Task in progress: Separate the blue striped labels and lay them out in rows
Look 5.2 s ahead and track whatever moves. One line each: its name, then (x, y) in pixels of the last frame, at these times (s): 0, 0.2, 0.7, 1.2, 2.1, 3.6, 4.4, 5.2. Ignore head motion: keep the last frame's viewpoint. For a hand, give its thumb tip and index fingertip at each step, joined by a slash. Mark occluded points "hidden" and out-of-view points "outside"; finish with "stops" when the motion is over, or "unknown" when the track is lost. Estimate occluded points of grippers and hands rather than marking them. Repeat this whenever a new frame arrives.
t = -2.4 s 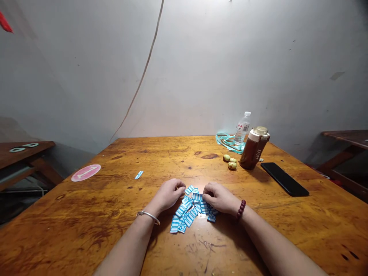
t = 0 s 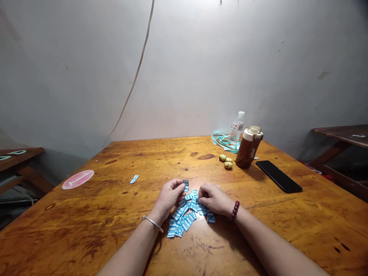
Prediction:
small stack of blue striped labels: (185, 186) (188, 189) (194, 194) (194, 193) (186, 187) (184, 186) (191, 194) (195, 194)
left hand: (187, 184)/(185, 187) (190, 186)/(189, 189) (195, 191)/(199, 195) (196, 193)/(197, 196) (187, 186)/(187, 189) (185, 183)/(183, 187) (194, 189)/(192, 195) (196, 194)/(195, 200)
right hand: (201, 199)/(201, 199) (199, 192)/(198, 193) (199, 189)/(198, 191) (197, 190)/(198, 194) (199, 199)/(200, 200) (194, 207)/(194, 199) (197, 191)/(195, 195) (197, 194)/(197, 192)

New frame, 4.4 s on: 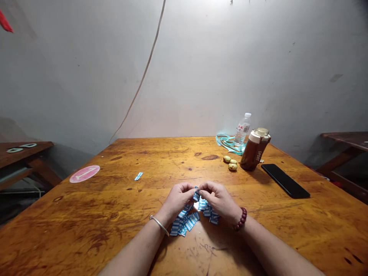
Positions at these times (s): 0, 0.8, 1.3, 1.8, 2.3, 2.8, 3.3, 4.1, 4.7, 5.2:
small stack of blue striped labels: (196, 193) (200, 194) (192, 185) (190, 184) (190, 183) (191, 183) (199, 184) (200, 189) stops
left hand: (199, 189)/(196, 195) (201, 194)/(200, 199) (192, 184)/(193, 186) (190, 183)/(190, 186) (191, 183)/(190, 185) (192, 183)/(192, 184) (200, 187)/(201, 185) (194, 183)/(202, 189) (197, 187)/(204, 191) (201, 190)/(202, 195)
right hand: (202, 191)/(199, 195) (202, 194)/(201, 192) (202, 198)/(203, 197) (203, 195)/(204, 197) (198, 198)/(198, 196) (202, 188)/(204, 189) (201, 186)/(205, 192) (204, 185)/(202, 188) (204, 186)/(202, 189) (202, 187)/(201, 186)

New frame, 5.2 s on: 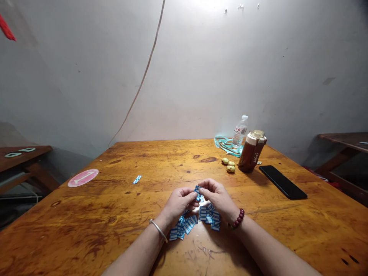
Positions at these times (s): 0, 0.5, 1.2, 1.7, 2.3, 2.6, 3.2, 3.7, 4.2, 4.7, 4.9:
left hand: (199, 193)/(200, 197) (196, 189)/(198, 194) stops

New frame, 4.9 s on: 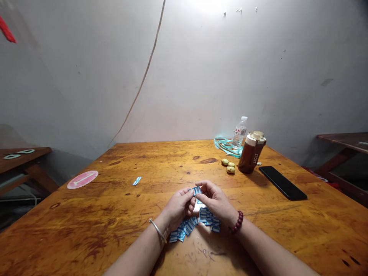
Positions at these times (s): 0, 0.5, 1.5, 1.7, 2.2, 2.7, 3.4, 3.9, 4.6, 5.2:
small stack of blue striped labels: (197, 192) (196, 189) (195, 197) (196, 197) (197, 195) (196, 195) (197, 197) (182, 187) (173, 186) (175, 186)
left hand: (195, 189)/(196, 196) (194, 188)/(195, 196) (193, 190)/(199, 196) (195, 190)/(200, 196) (197, 192)/(198, 199) (196, 192)/(197, 198) (197, 194)/(196, 201) (169, 176)/(171, 176) (174, 188)/(175, 193) (175, 187)/(176, 189)
right hand: (198, 193)/(196, 187) (203, 190)/(195, 190) (200, 192)/(197, 198) (202, 191)/(200, 199) (199, 199)/(196, 187) (198, 203)/(194, 187) (200, 193)/(200, 196) (187, 184)/(188, 186) (177, 183)/(177, 182) (209, 186)/(207, 189)

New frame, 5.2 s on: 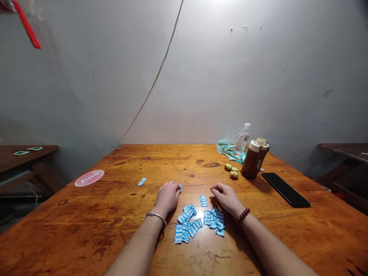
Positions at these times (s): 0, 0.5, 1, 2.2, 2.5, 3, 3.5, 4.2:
blue striped label: (204, 201) (204, 201) (213, 193) (214, 196) (208, 203) (210, 197) hidden hidden
left hand: (179, 189)/(180, 191) (178, 184)/(181, 185) (194, 204)/(195, 204) (204, 199)/(202, 206) (205, 201)/(206, 207) (201, 197)/(198, 201) (202, 195)/(202, 206) (205, 197)/(208, 206)
right hand: (214, 189)/(211, 193) (206, 204)/(206, 199) (217, 195)/(216, 193) (213, 193)/(215, 195) (207, 201)/(210, 203) (210, 193)/(212, 196) (203, 201)/(204, 202) (204, 197)/(206, 201)

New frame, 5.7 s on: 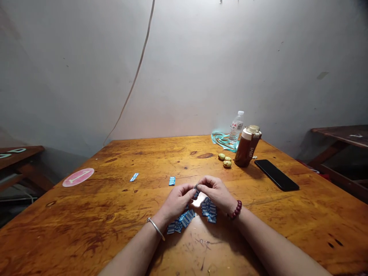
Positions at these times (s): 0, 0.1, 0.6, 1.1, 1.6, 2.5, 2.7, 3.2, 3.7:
small stack of blue striped labels: (196, 193) (196, 195) (188, 184) (183, 180) (183, 180) (185, 182) (185, 182) (187, 182) (190, 183)
blue striped label: hidden hidden hidden hidden hidden (200, 200) (200, 198) (198, 187) (201, 178)
left hand: (199, 190)/(202, 194) (198, 190)/(200, 197) (189, 183)/(190, 186) (184, 180)/(185, 182) (184, 180)/(185, 182) (186, 181)/(186, 184) (186, 181)/(187, 184) (187, 181)/(188, 184) (190, 183)/(193, 182)
right hand: (198, 186)/(198, 189) (198, 187)/(196, 188) (202, 188)/(199, 186) (210, 198)/(208, 198) (209, 188)/(211, 192) (201, 202)/(201, 203) (199, 195)/(199, 197) (201, 189)/(199, 180) (199, 182)/(200, 183)

